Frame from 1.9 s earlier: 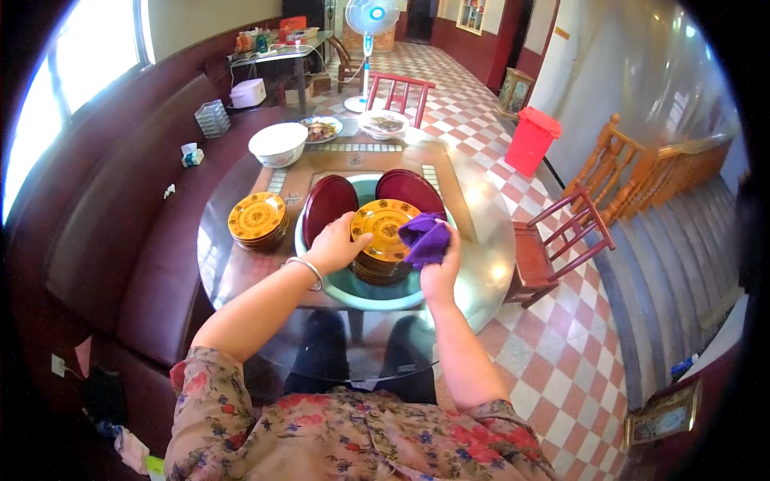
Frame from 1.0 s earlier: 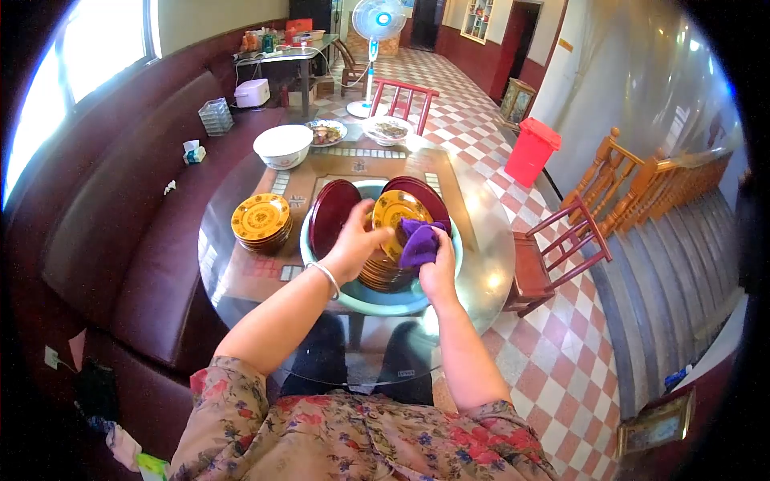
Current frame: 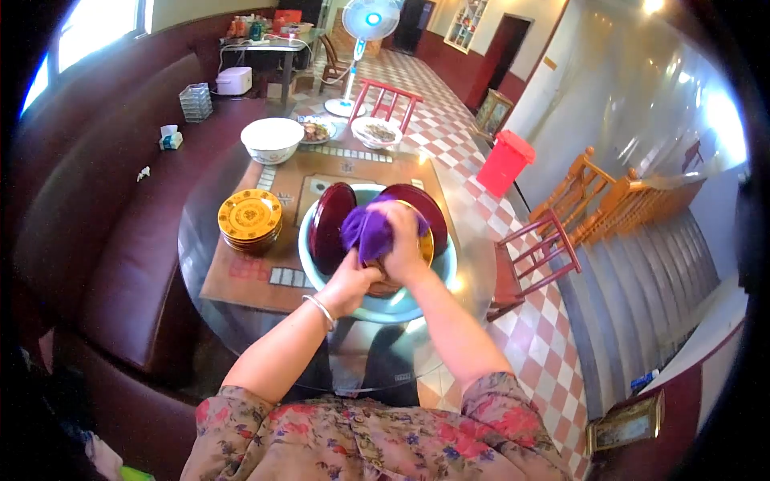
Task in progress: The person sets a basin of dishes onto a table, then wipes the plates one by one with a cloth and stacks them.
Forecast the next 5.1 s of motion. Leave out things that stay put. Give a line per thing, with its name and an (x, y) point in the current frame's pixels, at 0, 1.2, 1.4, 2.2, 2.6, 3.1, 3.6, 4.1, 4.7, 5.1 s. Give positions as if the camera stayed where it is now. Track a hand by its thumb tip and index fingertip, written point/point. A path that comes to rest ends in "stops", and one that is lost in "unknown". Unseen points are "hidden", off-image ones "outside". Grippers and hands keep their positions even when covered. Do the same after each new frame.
purple cloth: (371, 231) (393, 222) (379, 234) (452, 248) (374, 271) (388, 225) (359, 259) (431, 251) (434, 257) (432, 259)
yellow patterned plate: (403, 236) (397, 255) (388, 232) (397, 242) (389, 229) (382, 219) (378, 220) (392, 231) (397, 235) (395, 239)
left hand: (384, 275)/(383, 240) (388, 279)/(387, 240) (371, 257)/(377, 245) (375, 251)/(379, 237) (372, 255)/(383, 242) (380, 263)/(382, 241) (357, 251)/(372, 236) (383, 262)/(376, 231) (578, 448)/outside (602, 459)/outside
right hand: (380, 234)/(379, 211) (406, 242)/(410, 200) (374, 284)/(374, 230) (434, 240)/(423, 230) (373, 277)/(372, 248) (383, 256)/(387, 226) (369, 276)/(364, 246) (428, 237)/(428, 226) (433, 244)/(437, 232) (433, 245)/(437, 231)

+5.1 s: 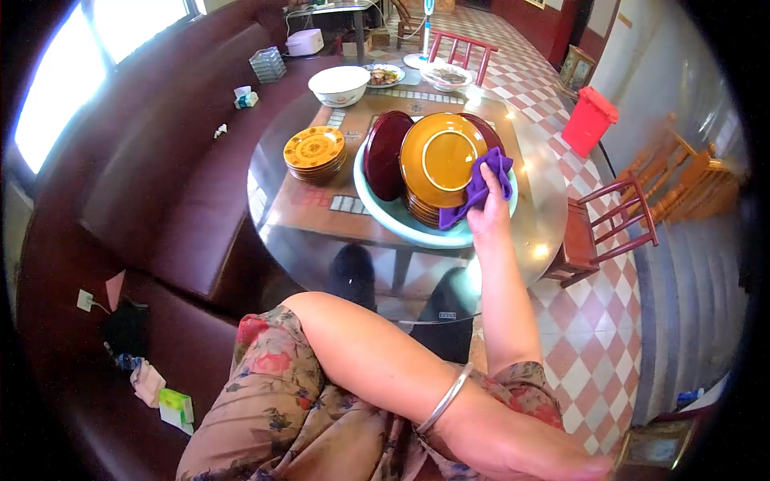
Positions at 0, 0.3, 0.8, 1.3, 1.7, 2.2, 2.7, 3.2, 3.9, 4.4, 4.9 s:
purple cloth: (484, 183) (482, 184) (482, 184) (479, 181) (478, 181) (491, 184) (487, 163) (442, 127) (402, 190) (444, 152) (443, 139)
yellow patterned plate: (444, 160) (444, 161) (443, 163) (438, 164) (436, 164) (454, 163) (442, 161) (433, 163) (425, 149) (429, 158) (436, 174)
right hand: (482, 166)/(490, 155) (481, 167)/(490, 155) (480, 168)/(488, 157) (476, 166)/(477, 160) (476, 168)/(479, 163) (489, 168)/(494, 160) (475, 162)/(488, 149) (443, 153)/(448, 126) (418, 196)/(422, 175) (442, 164)/(453, 136) (444, 150)/(449, 128)

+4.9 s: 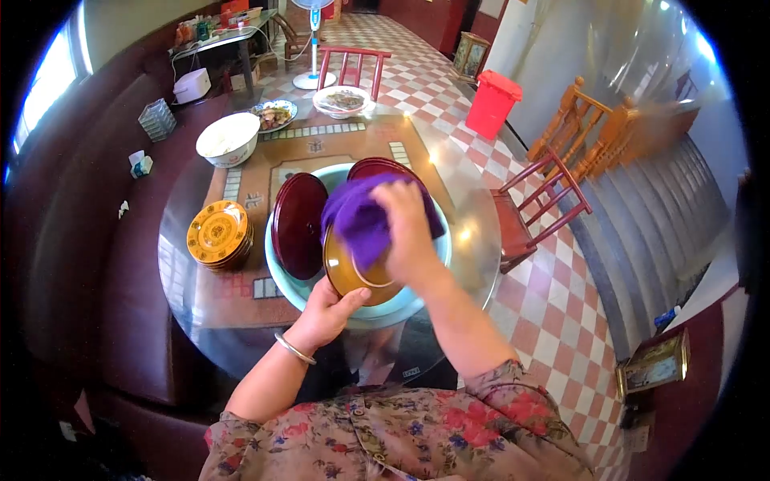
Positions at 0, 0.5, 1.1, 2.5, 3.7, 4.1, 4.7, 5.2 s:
purple cloth: (365, 216) (375, 256) (394, 226) (371, 203) (409, 241) stops
yellow patterned plate: (363, 255) (340, 230) (360, 237) (363, 249) (209, 240) (206, 238) (216, 229) (216, 230)
left hand: (366, 291)/(365, 265) (310, 260)/(334, 249) (347, 270)/(355, 252) (356, 289)/(357, 255) (200, 279)/(205, 251) (192, 255)/(198, 245) (214, 254)/(188, 248) (327, 276)/(329, 245)
right hand: (368, 229)/(369, 201) (383, 263)/(392, 241) (387, 229)/(404, 200) (384, 226)/(378, 193) (411, 245)/(421, 216) stops

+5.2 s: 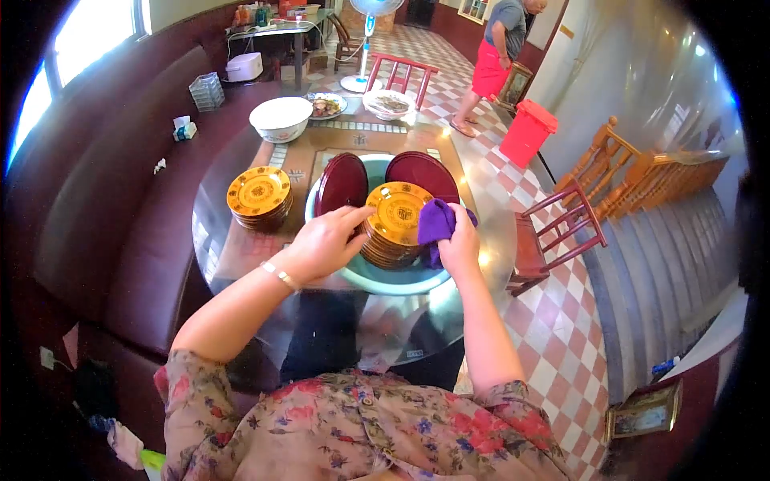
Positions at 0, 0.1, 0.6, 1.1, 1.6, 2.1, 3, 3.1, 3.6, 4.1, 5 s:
purple cloth: (437, 225) (436, 225) (424, 217) (435, 211) (438, 215) (417, 205) (422, 205) (424, 205) (418, 203) (410, 208) (426, 206)
stack of maroon plates: (422, 178) (422, 178) (422, 178) (422, 178) (422, 178) (422, 178) (502, 161) (497, 184) (475, 225) stops
stack of maroon plates: (342, 188) (342, 188) (342, 188) (342, 188) (342, 188) (342, 188) (342, 188) (342, 188) (342, 188) (331, 194) (480, 212)
left hand: (362, 235)/(369, 208) (386, 228)/(386, 204) (421, 205)/(420, 183) (386, 219)/(366, 199) (406, 225)/(401, 201) (399, 215)/(403, 211) (387, 226)/(393, 216) stops
right hand: (439, 226)/(448, 206) (439, 227)/(447, 206) (416, 239)/(433, 185) (435, 230)/(442, 201) (437, 233)/(446, 204) (417, 224)/(427, 188) (529, 170)/(529, 167) (519, 195)/(520, 195) (475, 188)/(490, 171) (353, 166)/(347, 165) (490, 222)/(511, 210)

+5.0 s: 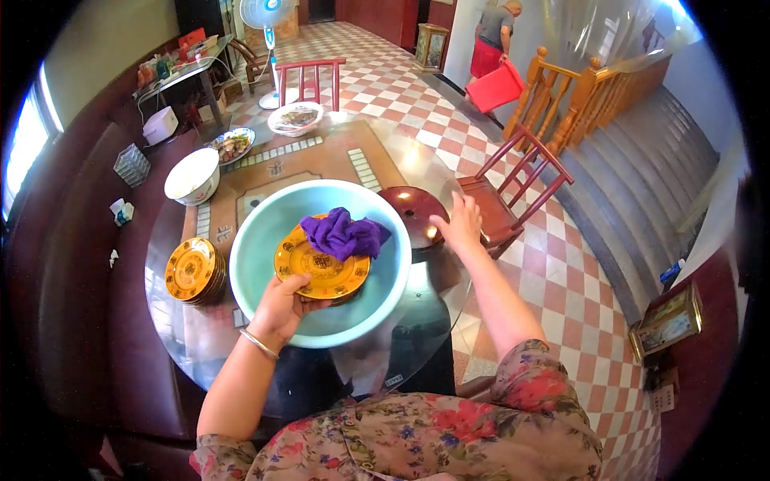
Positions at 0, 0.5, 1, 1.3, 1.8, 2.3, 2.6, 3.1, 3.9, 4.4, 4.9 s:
purple cloth: (344, 234) (280, 281) (275, 277) (280, 223) (343, 185) (303, 211) (304, 200) (303, 174) (338, 182) (320, 183) (312, 218)
yellow patterned plate: (322, 260) (292, 239) (284, 242) (312, 267) (308, 210) (278, 235) (284, 237) (318, 239) (301, 211) (321, 238) (191, 237)
left hand: (306, 275)/(313, 260) (251, 257)/(282, 246) (233, 264)/(268, 245) (254, 260)/(283, 247) (283, 216)/(287, 207) (282, 246)/(313, 237) (284, 237)/(313, 238) (282, 218)/(295, 219) (297, 246)/(301, 217) (311, 270)/(315, 229) (170, 249)/(169, 236)
right hand: (431, 215)/(451, 193) (284, 295)/(279, 260) (287, 291)/(277, 264) (292, 243)/(287, 216) (338, 209)/(341, 178) (307, 246)/(293, 221) (312, 233)/(300, 208) (322, 209)/(312, 196) (337, 209)/(331, 184) (328, 218)/(310, 189) (336, 224)/(321, 207)

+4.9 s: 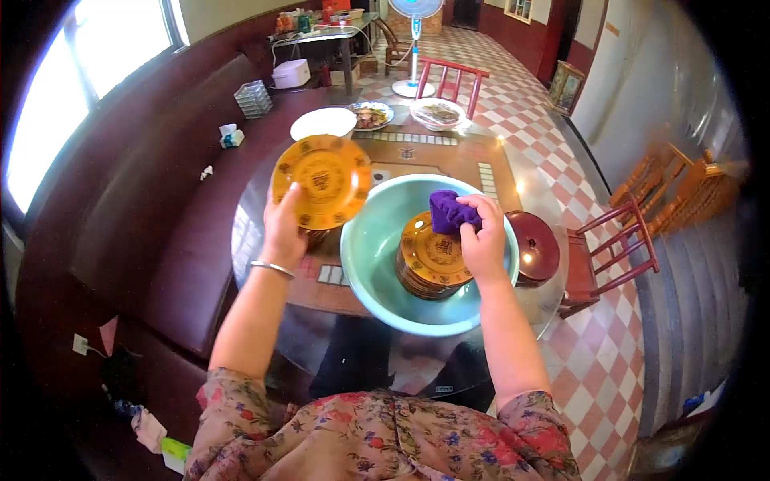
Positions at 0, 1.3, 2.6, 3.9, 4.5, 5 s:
purple cloth: (451, 212) (473, 205) (414, 185) (492, 179) (430, 166) (461, 163)
yellow patterned plate: (321, 182) (298, 206) stops
yellow patterned plate: (438, 248) (457, 250) (445, 198) (454, 187) (418, 176) (432, 191)
left hand: (297, 184)/(299, 172) (426, 241)/(399, 234) (413, 230)/(417, 189) (400, 215)/(429, 180) (419, 226)/(422, 203) (423, 235)/(429, 216)
right hand: (470, 225)/(464, 205) (488, 220)/(488, 199) (415, 198)/(418, 177) (478, 174)/(477, 178) (435, 191)/(432, 164) (455, 178)/(456, 167)

